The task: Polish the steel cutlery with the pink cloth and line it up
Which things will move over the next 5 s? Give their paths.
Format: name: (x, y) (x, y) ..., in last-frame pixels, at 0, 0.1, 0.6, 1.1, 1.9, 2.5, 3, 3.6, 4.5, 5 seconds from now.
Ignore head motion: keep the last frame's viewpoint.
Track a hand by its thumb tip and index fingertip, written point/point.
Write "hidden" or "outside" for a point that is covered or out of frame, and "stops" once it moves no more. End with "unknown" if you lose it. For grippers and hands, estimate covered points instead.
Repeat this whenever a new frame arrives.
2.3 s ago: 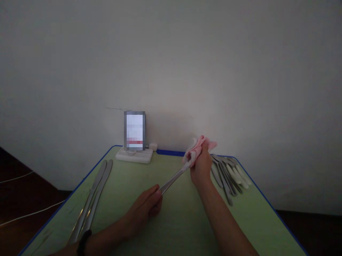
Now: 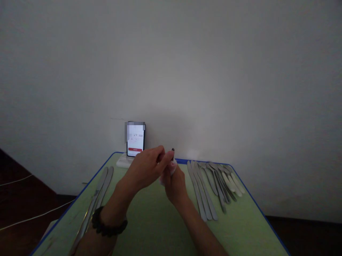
steel table knife: (170, 166) (166, 167) (164, 163) (170, 160) (157, 160) (142, 157) (152, 161) (149, 160) (154, 151) (157, 144)
pink cloth: (169, 170) (166, 174) (163, 176) (170, 171) (177, 174) (173, 170) (168, 171) (168, 172) (178, 172) (180, 172)
left hand: (172, 152)/(162, 163) (172, 153)/(161, 162) (167, 145)/(165, 142) (172, 144)/(176, 142) (118, 129)/(140, 143) (100, 136)/(116, 149) (124, 137)/(126, 152) (120, 136)/(122, 153) (126, 124)/(140, 131) (162, 138)/(160, 139)
right hand: (168, 163)/(160, 167) (163, 166)/(159, 169) (163, 170)/(158, 173) (165, 167)/(161, 171) (170, 179)/(173, 184) (169, 174)/(175, 175) (163, 175)/(167, 173) (163, 175)/(168, 176) (171, 172)/(175, 180) (175, 167)/(176, 179)

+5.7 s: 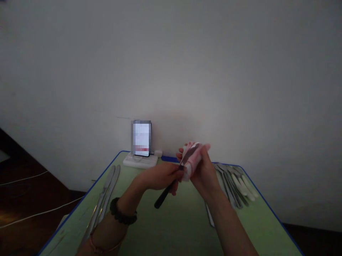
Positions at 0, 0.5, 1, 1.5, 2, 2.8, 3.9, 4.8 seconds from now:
steel table knife: (178, 173) (188, 177) (188, 167) (189, 163) (182, 158) (194, 167) (180, 169) (184, 169)
pink cloth: (192, 158) (202, 159) (197, 157) (192, 155) (190, 153) (210, 156) (197, 159) (191, 160)
left hand: (184, 173)/(178, 185) (192, 178)/(188, 188) (190, 170)/(185, 182) (190, 166)/(184, 180) (183, 160)/(178, 173) (194, 169)/(184, 183) (175, 173)/(172, 180) (173, 177)/(175, 177)
right hand: (204, 143)/(187, 144) (211, 144)/(200, 149) unknown

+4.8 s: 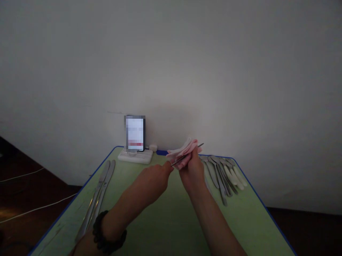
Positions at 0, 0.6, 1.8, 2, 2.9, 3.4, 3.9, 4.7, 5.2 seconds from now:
steel table knife: (176, 162) (173, 157) (173, 154) (172, 164) (179, 158) (181, 153) (189, 157) (191, 160) (190, 157)
pink cloth: (183, 153) (174, 151) (175, 149) (179, 152) (186, 146) (185, 146) (211, 140) (216, 141) (195, 142)
left hand: (166, 170)/(168, 169) (162, 168)/(167, 161) (171, 164)/(169, 171) (172, 168)/(167, 171) (174, 166)/(167, 180) (174, 163)/(159, 182) (165, 175)/(165, 188) (165, 180)/(160, 192) (158, 170)/(157, 176)
right hand: (195, 142)/(184, 147) (182, 146)/(175, 161) (181, 146)/(176, 151) (184, 147)/(178, 147) (193, 141)/(187, 145) (196, 140)/(189, 143) (216, 136)/(210, 144) (227, 136)/(217, 134) (199, 140)/(193, 147)

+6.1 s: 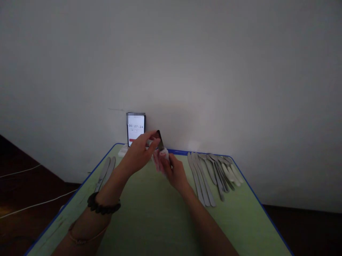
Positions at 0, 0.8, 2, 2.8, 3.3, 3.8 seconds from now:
steel table knife: (164, 152) (158, 158) (160, 147) (159, 153) (169, 158) (168, 158)
pink cloth: (161, 159) (155, 169) (163, 161) (179, 168) (176, 169) (172, 169)
left hand: (160, 139)/(161, 134) (160, 136)/(162, 139) (152, 127)/(156, 128) (160, 152)/(159, 153) (167, 158)/(171, 159) (167, 158)/(167, 161)
right hand: (163, 159)/(161, 162) (156, 168)/(154, 169) (161, 160)/(162, 162) (175, 162)/(173, 169) (173, 163)/(170, 170) (169, 160)/(167, 170)

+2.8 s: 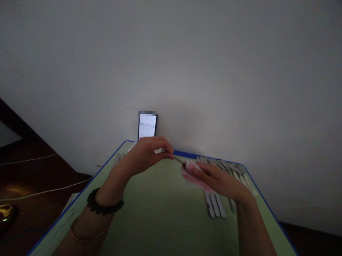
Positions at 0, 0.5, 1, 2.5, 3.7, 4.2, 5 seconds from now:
steel table knife: (174, 157) (184, 163) (183, 164) (180, 164) (174, 158) (175, 156) (178, 158)
pink cloth: (194, 175) (189, 175) (185, 176) (185, 177) (202, 177) (203, 175) (184, 168)
left hand: (175, 157)/(173, 157) (183, 164)/(187, 165) (183, 164)/(183, 167) (177, 161)/(176, 164) (168, 153)/(169, 153) (168, 149)/(165, 144) (172, 153)/(173, 150)
right hand: (191, 168)/(186, 175) (189, 169)/(184, 175) (185, 166)/(180, 175) (181, 167)/(176, 174) (198, 172)/(198, 180) (200, 170)/(197, 178) (181, 163)/(183, 173)

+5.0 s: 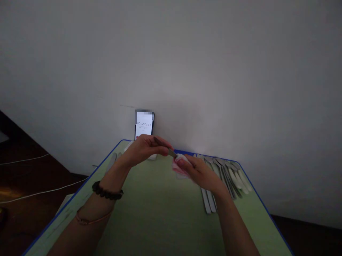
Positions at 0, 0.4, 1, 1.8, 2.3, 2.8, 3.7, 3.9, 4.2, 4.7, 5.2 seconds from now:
steel table knife: (175, 155) (168, 147) (155, 136) (193, 166) (192, 180) (189, 181) (194, 183) (195, 183) (199, 183) stops
pink cloth: (181, 166) (189, 167) (164, 186) (167, 189) stops
left hand: (169, 150)/(170, 147) (155, 136)/(154, 134) (141, 124)/(140, 122) (181, 145)/(178, 145) (182, 164)/(183, 159) (180, 172)/(183, 164) (196, 183)/(195, 165) (197, 179)/(197, 166) (199, 180)/(199, 166) (202, 180)/(202, 167) unknown
right hand: (178, 160)/(180, 170) (187, 163)/(186, 170) (162, 173)/(167, 186) (190, 172)/(193, 178) (188, 183)/(191, 181) (184, 186)/(187, 182) (203, 195)/(201, 179) (203, 194)/(200, 180) (203, 194)/(202, 176) (204, 191)/(204, 176) (204, 190)/(205, 175)

